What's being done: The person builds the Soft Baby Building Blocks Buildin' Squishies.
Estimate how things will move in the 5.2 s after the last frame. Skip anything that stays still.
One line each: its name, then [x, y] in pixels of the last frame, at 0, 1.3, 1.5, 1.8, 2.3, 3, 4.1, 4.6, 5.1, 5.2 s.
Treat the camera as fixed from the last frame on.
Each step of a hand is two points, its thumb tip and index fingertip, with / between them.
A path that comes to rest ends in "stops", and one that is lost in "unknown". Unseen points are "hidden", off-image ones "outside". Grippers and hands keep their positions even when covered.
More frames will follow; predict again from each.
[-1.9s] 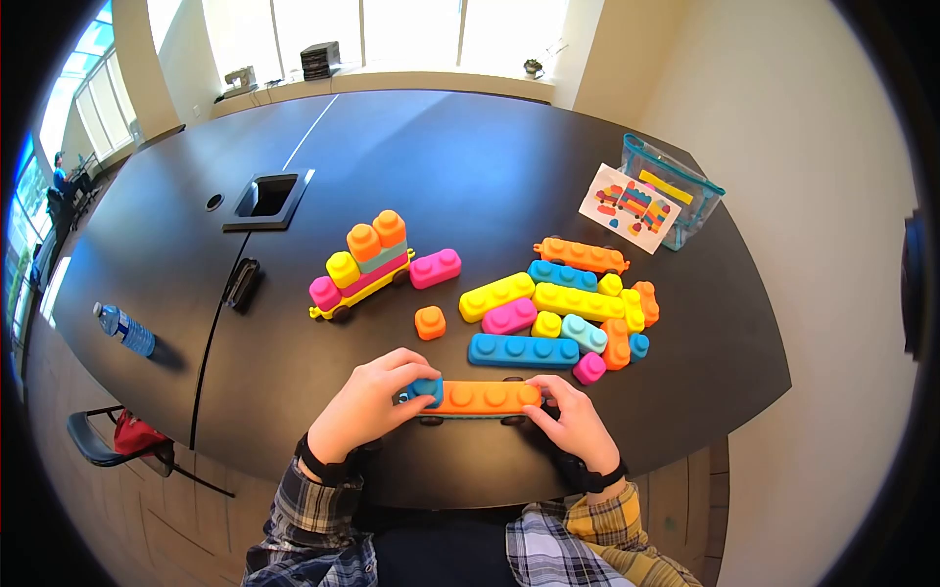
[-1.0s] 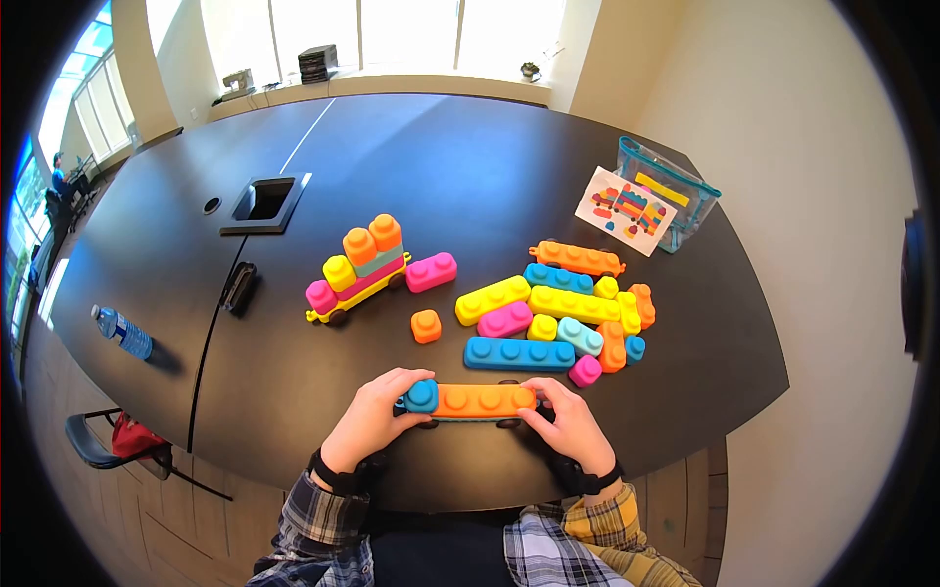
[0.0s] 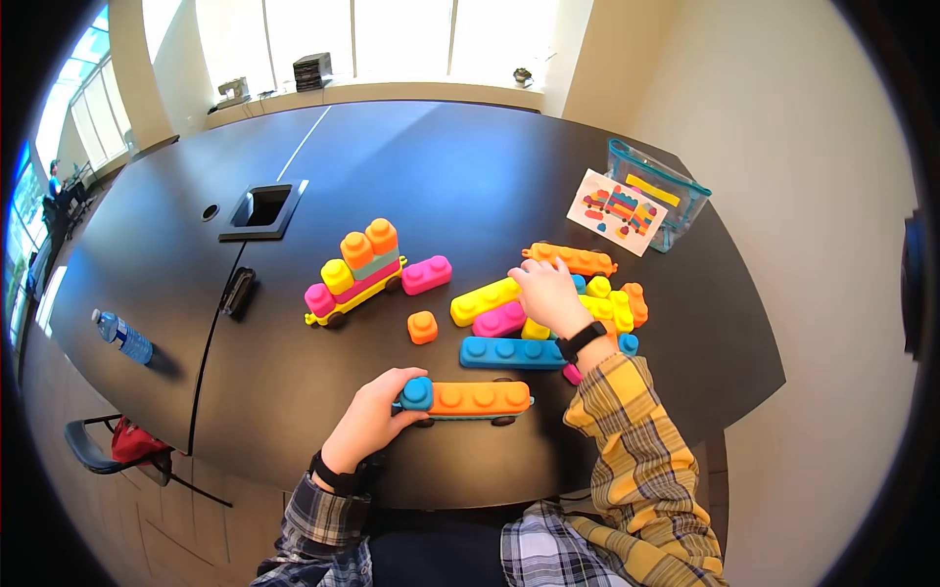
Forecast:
yellow three-stud block: [486, 301] [491, 387] stops
pink two-stud block: [426, 274] [426, 274] [426, 274] [426, 274] [426, 274] [426, 274] [429, 274] [441, 315] [433, 385] [435, 387]
left hand: [427, 413]/[424, 371] [426, 414]/[424, 370] [429, 413]/[428, 369] [428, 413]/[427, 369] [426, 413]/[424, 368] [426, 413]/[424, 367] [417, 296]/[412, 267] [422, 331]/[430, 299] [412, 408]/[419, 364] [416, 410]/[423, 367]
right hand: [522, 284]/[516, 277] [531, 400]/[537, 373] [525, 399]/[530, 372] [521, 403]/[528, 376] [519, 404]/[524, 377] [505, 410]/[504, 374] stops

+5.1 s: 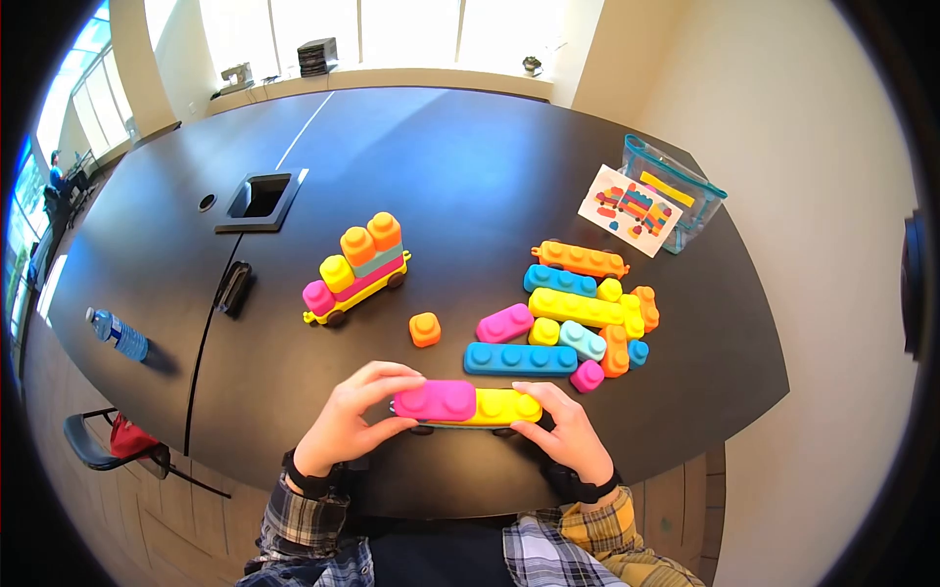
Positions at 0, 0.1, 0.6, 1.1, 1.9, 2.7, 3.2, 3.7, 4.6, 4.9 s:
yellow three-stud block: [495, 406] [495, 407] [495, 406] [493, 406] [497, 407] [495, 419] [481, 422] stops
pink two-stud block: [435, 399] [437, 401] [435, 400] [431, 400] [437, 401] [440, 400] [439, 400] [439, 399] [440, 398] [439, 419]
pink two-stud block: [504, 323] [504, 323] [504, 323] [504, 323] [503, 325] [522, 396] [517, 402] [518, 402] [518, 404] [514, 421]
long blue four-stud block: [520, 360] [520, 360] [520, 360] [520, 360] [520, 360] [520, 360] [520, 360] [520, 360] [549, 322] [492, 389]
left hand: [413, 420]/[420, 376] [417, 423]/[425, 379] [417, 418]/[422, 377] [425, 414]/[421, 377] [431, 411]/[425, 378] stops
right hand: [512, 422]/[516, 381] [513, 422]/[516, 381] [512, 423]/[517, 382] [522, 411]/[519, 375] [523, 319]/[520, 307] [535, 408]/[536, 378] [514, 417]/[511, 385] [516, 416]/[511, 384] [582, 351]/[595, 328] [558, 401]/[564, 369]

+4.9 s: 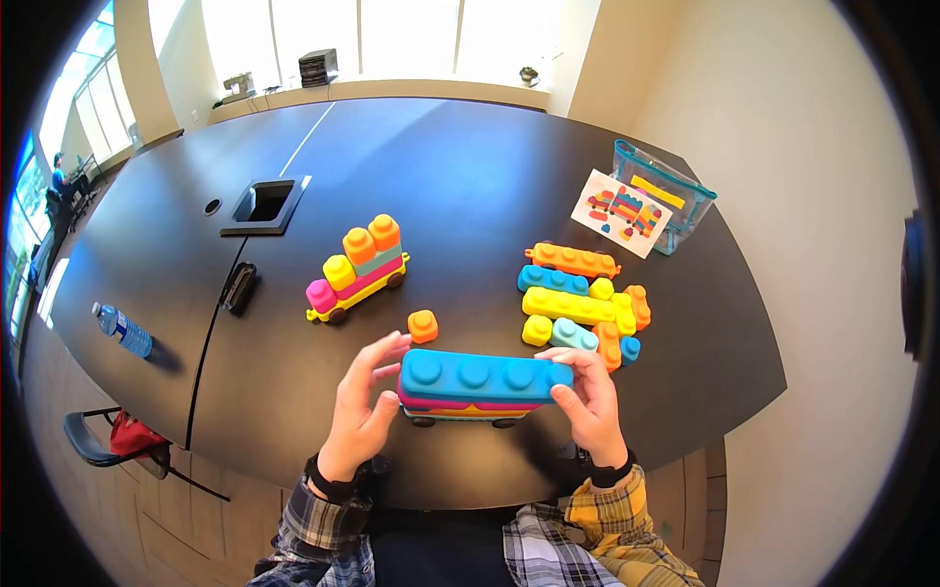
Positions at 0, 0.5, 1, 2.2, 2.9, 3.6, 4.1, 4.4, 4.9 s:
light blue wheeled base with long orange block: [464, 417] [465, 415] [464, 416] [465, 419] [466, 419] [466, 417] [488, 269] [473, 251] [472, 263]
yellow three-stud block: [479, 411] [478, 409] [477, 410] [478, 411] [479, 413] [480, 411] [504, 261] [485, 240] [484, 251]
pink two-stud block: [435, 402] [437, 405] [436, 407] [436, 406] [439, 408] [439, 403] [454, 245] [446, 226] [448, 235]
pink two-stud block: [507, 406] [507, 407] [505, 409] [507, 408] [508, 408] [510, 406] [527, 255] [505, 232] [503, 241]
long blue four-stud block: [486, 377] [479, 380] [479, 385] [478, 384] [482, 386] [482, 383] [499, 226] [479, 208] [480, 218]
small orange one-stud block: [423, 326] [423, 326] [423, 326] [418, 320] [416, 377] [420, 371] [438, 197] [431, 189] [435, 197]
left hand: [399, 389]/[393, 327] [412, 385]/[413, 347] [413, 389]/[412, 354] [418, 329]/[420, 302] [403, 393]/[421, 347] [424, 410]/[419, 363] [437, 248]/[425, 209] [436, 226]/[417, 196] [444, 239]/[422, 206]
right hand: [549, 386]/[554, 356] [534, 388]/[540, 356] [525, 396]/[540, 365] [529, 393]/[539, 362] [530, 395]/[539, 364] [511, 417]/[515, 385] [525, 272]/[536, 235] [503, 248]/[510, 219] [506, 262]/[510, 232]

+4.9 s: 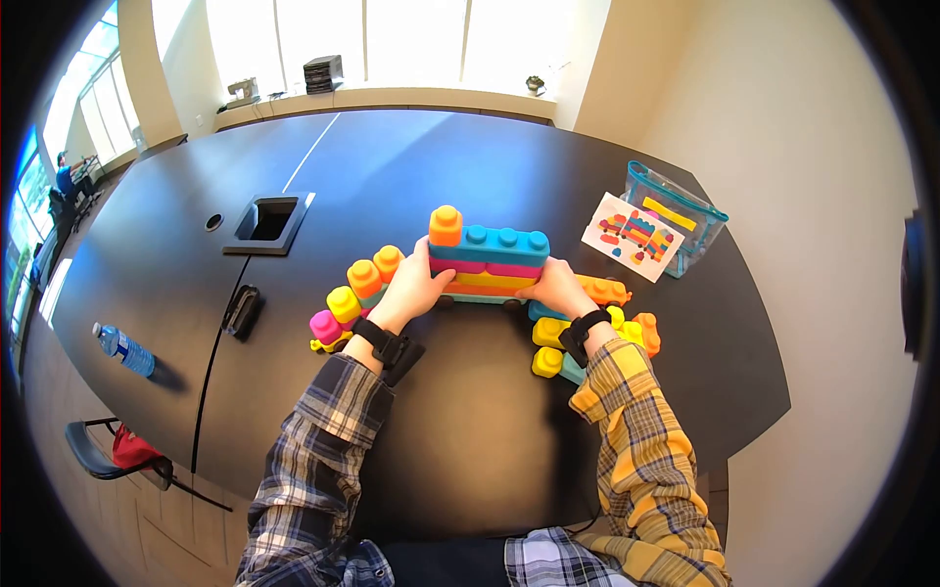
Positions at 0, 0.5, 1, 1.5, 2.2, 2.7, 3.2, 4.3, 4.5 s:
orange wheeled base: [596, 291] [581, 287] [595, 272] [490, 415] [484, 432] stops
blue three-stud block: [546, 311] [546, 311] [546, 311] [546, 311] [546, 311] [546, 311] [546, 311] [585, 311] [531, 387]
left hand: [454, 269]/[431, 232] [468, 346]/[460, 312] [449, 432]/[446, 406] [437, 437]/[420, 390] [440, 443]/[444, 416] [437, 442]/[443, 419] [434, 435]/[438, 412] [436, 437]/[438, 408] [434, 431]/[427, 388]
right hand: [516, 290]/[521, 259] [583, 276]/[581, 257] [610, 286]/[604, 262] [522, 423]/[508, 387] [516, 445]/[512, 408] [522, 439]/[520, 410] [536, 426]/[541, 395] [612, 330]/[624, 310] [566, 402]/[579, 377]

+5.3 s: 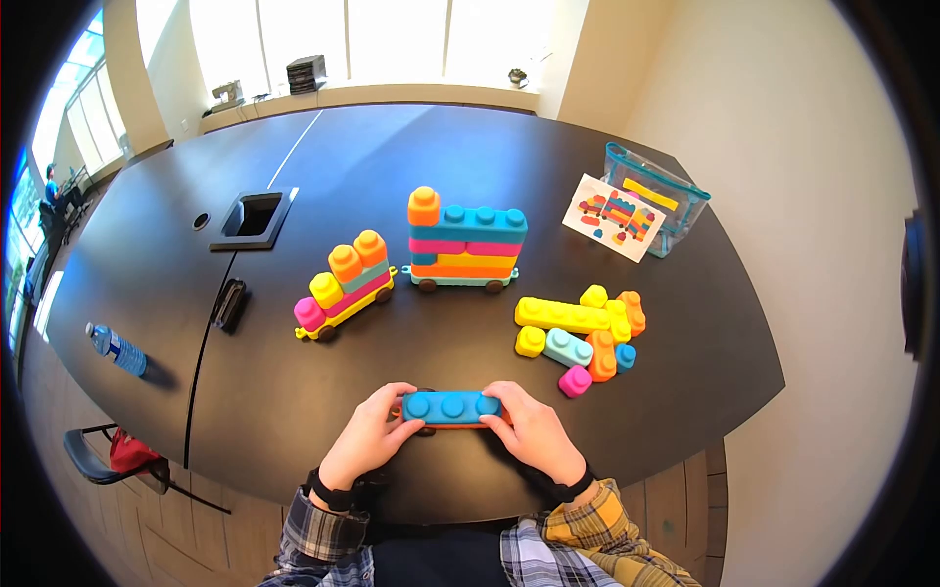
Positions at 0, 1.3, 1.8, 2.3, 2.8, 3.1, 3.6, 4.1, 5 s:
small yellow one-stud block: [530, 340] [528, 341] [520, 400] [516, 402] [515, 403] [516, 406] [518, 404] [518, 405] [527, 399]
orange two-stud block: [602, 355] [602, 355] [602, 355] [602, 355] [602, 355] [602, 355] [600, 354] [602, 355] [442, 401]
right hand: [483, 415]/[490, 391] [536, 342]/[540, 324] [531, 407]/[530, 383] [520, 410]/[522, 388] [514, 411]/[520, 388] [518, 412]/[523, 389] [602, 359]/[619, 355] [602, 360]/[619, 359] [460, 411]/[455, 382]

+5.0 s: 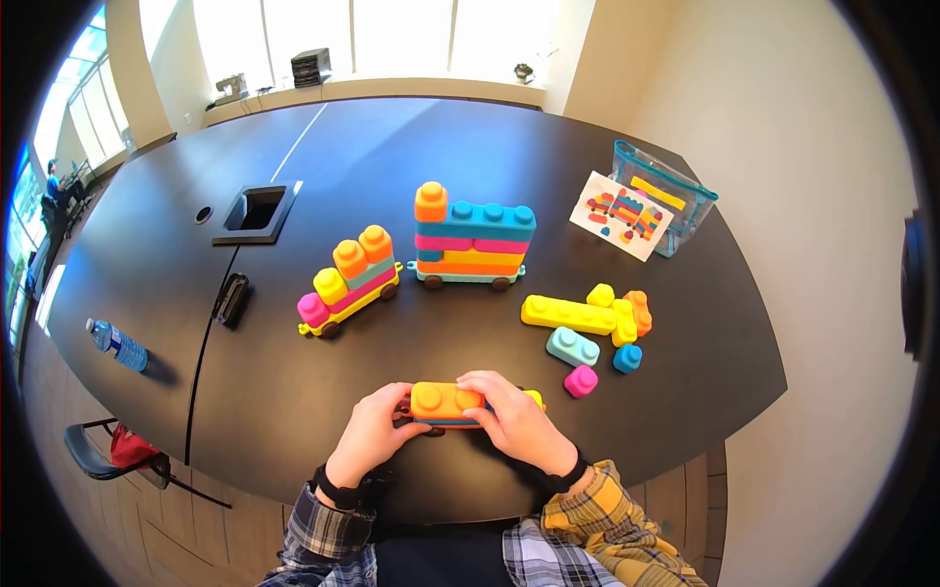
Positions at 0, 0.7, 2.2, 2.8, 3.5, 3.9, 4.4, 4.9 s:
blue three-stud block: [448, 421] hidden hidden [480, 422] stops
orange two-stud block: [640, 311] [640, 311] [604, 331] [520, 401] stops
right hand: [465, 410]/[462, 381] [460, 415]/[452, 382] [623, 341]/[629, 321] [532, 402]/[533, 376] [508, 415]/[511, 389] [508, 415]/[510, 389] [508, 417]/[509, 388] [612, 331]/[634, 296]

